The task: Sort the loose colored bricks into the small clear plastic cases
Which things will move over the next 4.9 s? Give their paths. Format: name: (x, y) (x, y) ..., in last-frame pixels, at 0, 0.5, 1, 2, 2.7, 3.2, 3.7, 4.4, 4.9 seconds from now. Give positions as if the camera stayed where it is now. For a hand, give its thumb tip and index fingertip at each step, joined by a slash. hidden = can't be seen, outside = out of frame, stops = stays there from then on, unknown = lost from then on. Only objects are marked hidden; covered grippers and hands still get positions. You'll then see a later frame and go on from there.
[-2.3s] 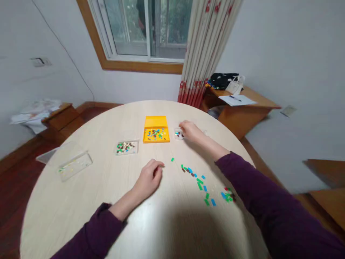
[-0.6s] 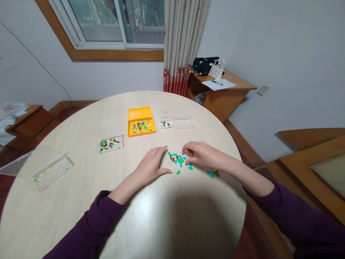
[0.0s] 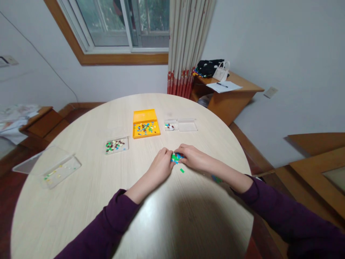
bunch of green, blue and brown flat bricks: (176, 158) (176, 153) (174, 151) (175, 153) (172, 154) (173, 155) (173, 155) (177, 156) (177, 156)
left hand: (173, 162)/(174, 157) (168, 156)/(173, 156) (166, 153)/(170, 152) (168, 154)/(170, 153) (164, 157)/(169, 159) (163, 159)/(166, 161) (162, 159)/(165, 161) (165, 160)/(168, 160) (165, 158)/(167, 158)
right hand: (178, 160)/(173, 158) (179, 156)/(174, 153) (178, 153)/(172, 151) (177, 154)/(171, 154) (174, 153)/(171, 155) (181, 153)/(173, 154) (175, 153)/(172, 155) (175, 123)/(172, 124) (185, 161)/(171, 150)

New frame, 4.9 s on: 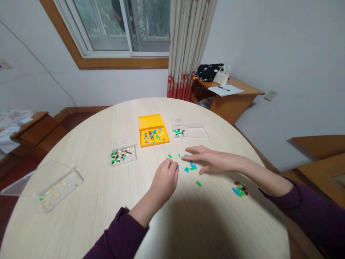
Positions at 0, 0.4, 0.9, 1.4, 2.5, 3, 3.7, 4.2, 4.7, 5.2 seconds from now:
green flat brick: (170, 156) (170, 156) (170, 156) (170, 156) (170, 156) (170, 156) (171, 157) (179, 131) hidden hidden
left hand: (177, 169)/(179, 169) (177, 169)/(179, 169) (177, 169)/(179, 169) (177, 168)/(178, 168) (176, 168)/(179, 169) (174, 166)/(177, 167) (164, 151)/(163, 151) (162, 150)/(161, 150) (180, 129)/(182, 130) (179, 145)/(181, 145)
right hand: (200, 172)/(182, 159) (190, 162)/(186, 167) (187, 132)/(183, 134) (194, 161)/(183, 156) (185, 126)/(181, 129) (179, 159)/(176, 163) (172, 157)/(167, 157) (183, 130)/(179, 131) (187, 174)/(182, 169) (193, 168)/(187, 171)

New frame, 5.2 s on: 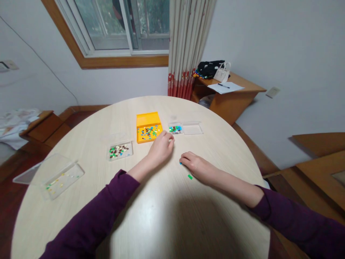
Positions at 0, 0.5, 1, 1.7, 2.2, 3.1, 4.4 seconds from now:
bunch of green, blue and brown flat bricks: (181, 162) (183, 156) (175, 128) stops
bunch of small multicolored round bricks: (228, 183) (228, 183) (228, 183) (228, 183) (230, 182) (216, 164) (202, 166)
green flat brick: (190, 176) (187, 174) (185, 173) (174, 129) hidden hidden hidden
left hand: (173, 141)/(175, 141) (187, 179)/(188, 183) (182, 175)/(184, 178) (174, 130)/(176, 129) (208, 181)/(210, 175) (193, 167)/(195, 170) (170, 164)/(168, 165)
right hand: (186, 163)/(181, 166) (185, 154)/(182, 158) (177, 125)/(171, 128) (223, 184)/(224, 166) (220, 188)/(223, 171) (212, 164)/(213, 163) (197, 119)/(197, 125)

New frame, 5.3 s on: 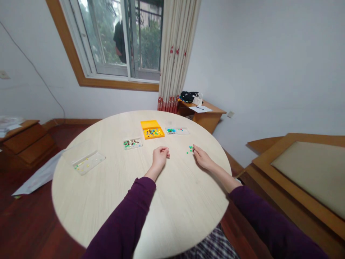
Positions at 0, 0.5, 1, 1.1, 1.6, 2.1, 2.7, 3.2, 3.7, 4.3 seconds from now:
left hand: (170, 148)/(168, 150) (163, 148)/(161, 157) (163, 147)/(159, 157) (162, 147)/(160, 156) (163, 148)/(162, 156) (161, 147)/(160, 155) (159, 146)/(158, 153) (162, 149)/(160, 152) stops
right hand: (194, 150)/(192, 145) (184, 151)/(192, 144) (188, 145)/(190, 145) (189, 145)/(190, 145) (188, 146)/(189, 148) (188, 145)/(190, 149) (184, 125)/(186, 127) (191, 133)/(188, 134) (187, 136)/(186, 138) (183, 134)/(181, 135)

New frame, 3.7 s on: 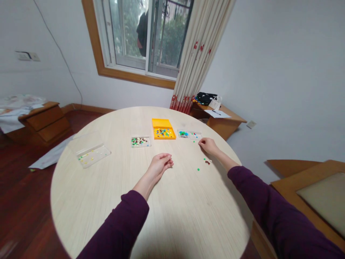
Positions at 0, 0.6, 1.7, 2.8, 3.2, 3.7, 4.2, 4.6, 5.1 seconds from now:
left hand: (172, 157)/(171, 157) (172, 157)/(170, 157) (168, 148)/(165, 158) (170, 155)/(169, 157) stops
right hand: (200, 143)/(198, 145) (196, 139)/(193, 140) (208, 154)/(205, 154) (202, 165)/(203, 159) (201, 160)/(203, 161) (202, 159)/(204, 162) (202, 158)/(204, 162) (202, 159)/(205, 163) (205, 134)/(205, 141)

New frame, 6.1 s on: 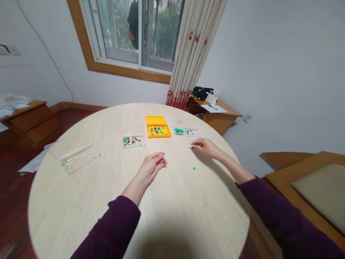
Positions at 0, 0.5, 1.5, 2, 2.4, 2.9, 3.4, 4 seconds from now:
small green round brick: (194, 168) (193, 167) (195, 129) hidden hidden hidden hidden hidden
left hand: (165, 155)/(164, 154) (165, 155)/(164, 155) (164, 155)/(163, 155) (164, 152)/(164, 156) (165, 153)/(166, 154) (162, 152)/(166, 155) (164, 149)/(162, 158) (149, 145)/(139, 155)
right hand: (195, 144)/(191, 146) (193, 165)/(192, 168) (197, 129)/(192, 130) (171, 155)/(167, 154) (164, 155)/(163, 156) (189, 130)/(188, 133) (196, 132)/(193, 130) (195, 136)/(194, 139)

